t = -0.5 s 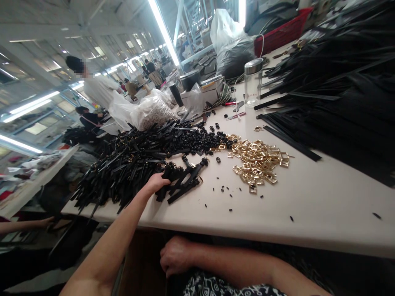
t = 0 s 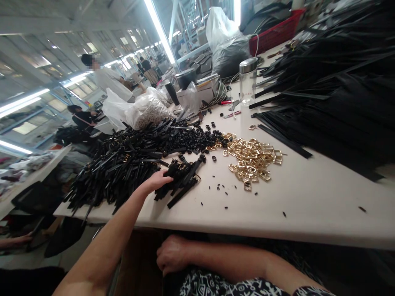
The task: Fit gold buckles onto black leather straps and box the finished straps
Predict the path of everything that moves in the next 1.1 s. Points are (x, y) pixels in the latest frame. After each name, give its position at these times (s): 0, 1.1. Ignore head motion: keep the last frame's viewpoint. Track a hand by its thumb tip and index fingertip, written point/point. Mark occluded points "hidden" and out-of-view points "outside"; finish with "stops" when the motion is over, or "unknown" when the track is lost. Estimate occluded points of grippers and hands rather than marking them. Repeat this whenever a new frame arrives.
left hand: (172, 179)/(172, 175) (163, 186)/(165, 184)

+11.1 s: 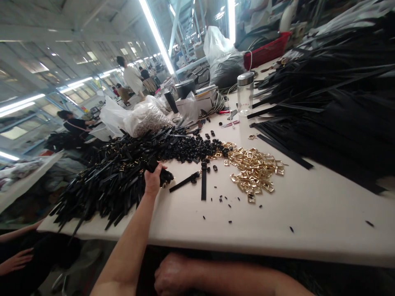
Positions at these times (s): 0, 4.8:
bunch of black straps with gold buckles: (159, 173) (150, 189)
small bunch of black buckled straps: (197, 179) (206, 180)
left hand: (162, 165)/(161, 165) (209, 184)/(203, 183)

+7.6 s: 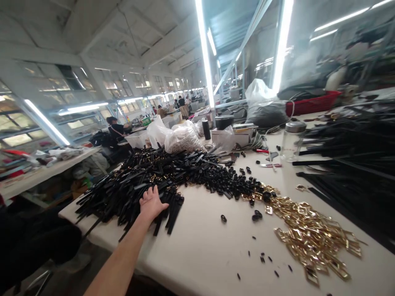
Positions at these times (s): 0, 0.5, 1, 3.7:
handful of black buckled straps: (154, 206) (155, 201) (164, 209) (127, 286)
left hand: (167, 204)/(155, 187) (163, 198)/(159, 190) (171, 208)/(172, 198) (106, 287)/(108, 294)

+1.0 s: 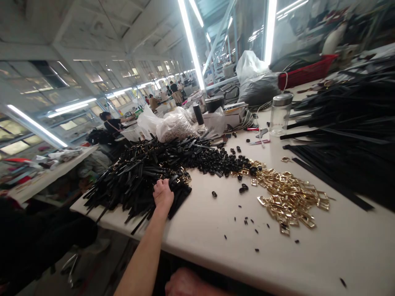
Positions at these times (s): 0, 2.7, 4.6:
handful of black buckled straps: (162, 193) (134, 254) hidden
left hand: (168, 192)/(168, 183) (116, 256)/(118, 261) (188, 290)/outside

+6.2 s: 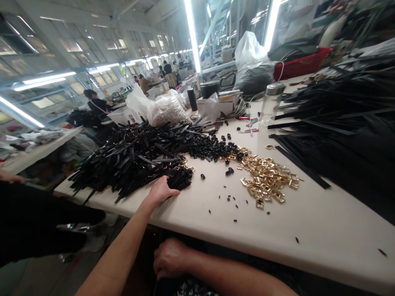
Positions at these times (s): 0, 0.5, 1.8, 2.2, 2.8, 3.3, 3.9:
bundle of black straps with gold buckles: (178, 179) (182, 178) (184, 173) (189, 180) (186, 171) (188, 175) (180, 173)
left hand: (177, 192)/(168, 180) (176, 191)/(175, 183) (179, 185)/(178, 180) (177, 184)/(180, 182) (175, 168)/(178, 170) (182, 165)/(182, 171) (171, 163)/(170, 168)

